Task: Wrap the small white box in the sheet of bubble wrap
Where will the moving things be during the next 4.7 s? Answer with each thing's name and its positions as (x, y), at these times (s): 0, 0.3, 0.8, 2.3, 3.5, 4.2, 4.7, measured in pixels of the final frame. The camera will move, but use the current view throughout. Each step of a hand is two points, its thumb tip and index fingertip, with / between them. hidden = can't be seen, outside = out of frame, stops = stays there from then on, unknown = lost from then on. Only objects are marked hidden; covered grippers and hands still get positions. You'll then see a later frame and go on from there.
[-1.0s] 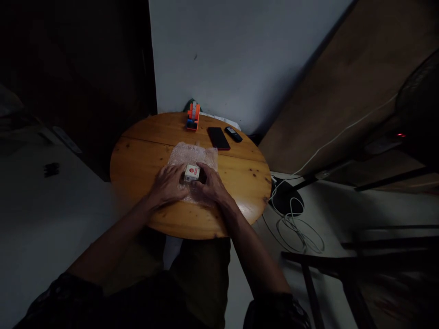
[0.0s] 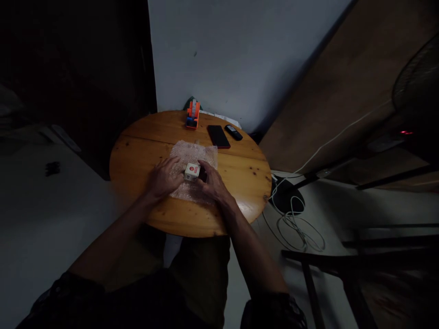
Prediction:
sheet of bubble wrap: (191, 172) (191, 172) (191, 172) (189, 169) (196, 161) stops
left hand: (180, 175)/(182, 159) (173, 169)/(178, 162) (173, 170)/(179, 165) (175, 196)/(184, 189) (189, 167)/(189, 169) (188, 170)/(193, 163) (194, 174)/(202, 175)
right hand: (195, 181)/(195, 161) (196, 181)/(195, 161) (196, 181)/(194, 161) (197, 174)/(196, 160) (204, 169)/(206, 171) (205, 169)/(206, 168) (206, 168)/(205, 163)

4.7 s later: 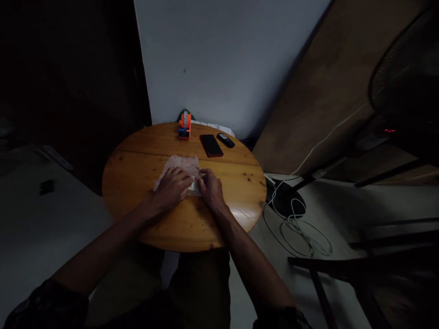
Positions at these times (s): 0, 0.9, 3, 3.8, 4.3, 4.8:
left hand: (187, 185)/(195, 185) (163, 182)/(158, 175) (182, 181)/(185, 181) (186, 186)/(193, 180) stops
right hand: (198, 178)/(198, 172) (184, 188)/(179, 181) (191, 186)/(183, 183) (200, 183)/(202, 171) (199, 182)/(202, 186) (198, 178)/(207, 166)

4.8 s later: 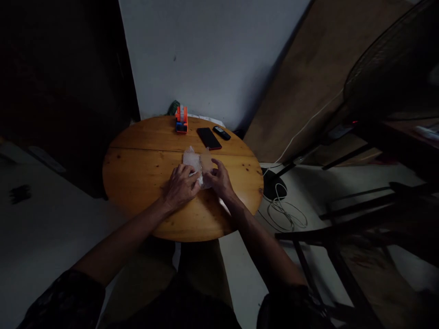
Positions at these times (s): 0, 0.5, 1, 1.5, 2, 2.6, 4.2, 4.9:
sheet of bubble wrap: (195, 169) (194, 168) (191, 169) (192, 167) (192, 164) (193, 164) (195, 176) (194, 184)
left hand: (197, 181)/(202, 176) (197, 181)/(202, 170) (191, 176)/(192, 165) (196, 178)/(196, 170) (196, 177)/(199, 166) (196, 178)/(194, 158) (197, 180)/(192, 168) (190, 187)/(194, 179)
right hand: (204, 172)/(210, 160) (205, 170)/(212, 159) (199, 179)/(195, 160) (205, 175)/(206, 158) (204, 174)/(200, 160) (201, 170)/(195, 157) (202, 181)/(195, 179) (201, 188)/(194, 185)

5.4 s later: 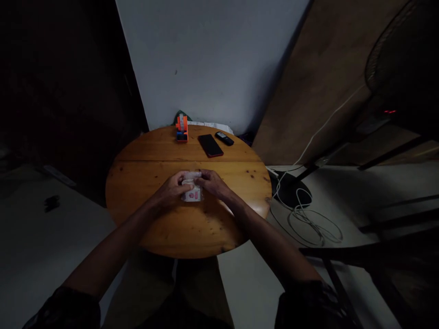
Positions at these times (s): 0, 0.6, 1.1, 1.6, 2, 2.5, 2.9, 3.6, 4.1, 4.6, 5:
left hand: (194, 185)/(193, 176) (193, 181)/(184, 166) (192, 185)/(185, 165) (193, 185)/(187, 164) (192, 184)/(187, 164) (192, 180)/(188, 165) (190, 180)/(188, 168) (194, 182)/(189, 167) (193, 184)/(188, 167) (187, 179)/(184, 164) (180, 175)/(177, 164)
right hand: (195, 181)/(195, 181) (194, 183)/(194, 170) (193, 170)/(195, 166) (195, 169)/(196, 164) (196, 169)/(194, 161) (194, 179)/(185, 173) (200, 183)/(183, 177) (200, 176)/(187, 170) (201, 176)/(188, 169) (204, 170)/(197, 164) (203, 167)/(201, 167)

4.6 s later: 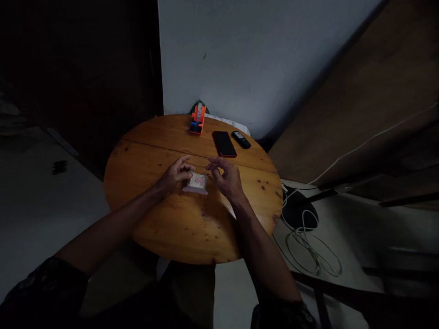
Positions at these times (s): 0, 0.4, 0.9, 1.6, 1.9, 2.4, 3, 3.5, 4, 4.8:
left hand: (192, 175)/(192, 157) (185, 169)/(185, 155) (191, 173)/(192, 165) (189, 173)/(192, 167) (191, 176)/(193, 166) (191, 181)/(197, 164) (195, 188)/(198, 162) (199, 188)/(196, 156) (196, 176)/(198, 169) (191, 174)/(188, 163)
right hand: (213, 169)/(207, 161) (213, 166)/(210, 165) (208, 178)/(199, 178) (203, 182)/(201, 180) (201, 183)/(197, 178) (200, 170)/(200, 175) (219, 155)/(218, 157) (209, 162)/(213, 156) (217, 159)/(220, 155) (218, 165)/(219, 153)

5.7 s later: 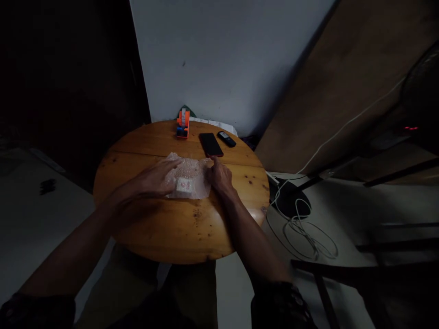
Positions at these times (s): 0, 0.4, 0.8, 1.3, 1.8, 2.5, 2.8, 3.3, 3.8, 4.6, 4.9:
small white box with red logo: (185, 186) (185, 186) (185, 186) (185, 186) (229, 173) (230, 177) stops
sheet of bubble wrap: (188, 178) (180, 184) (184, 184) (185, 188) stops
left hand: (172, 186)/(182, 166) (167, 227)/(172, 228) (182, 194)/(183, 169) (190, 215)/(183, 174) (189, 214)/(181, 178) (190, 214)/(183, 182) (184, 197)/(184, 176) (179, 182)/(176, 165) (178, 181)/(178, 161) (176, 175)/(176, 157) (169, 170)/(172, 154)
right hand: (210, 169)/(210, 158) (212, 169)/(211, 157) (212, 168)/(211, 158) (195, 172)/(193, 158) (228, 179)/(230, 166) (190, 177)/(190, 170) (190, 177)/(193, 171) (191, 176)/(198, 168) (193, 179)/(198, 170) (205, 194)/(206, 192) (207, 191)/(208, 194)

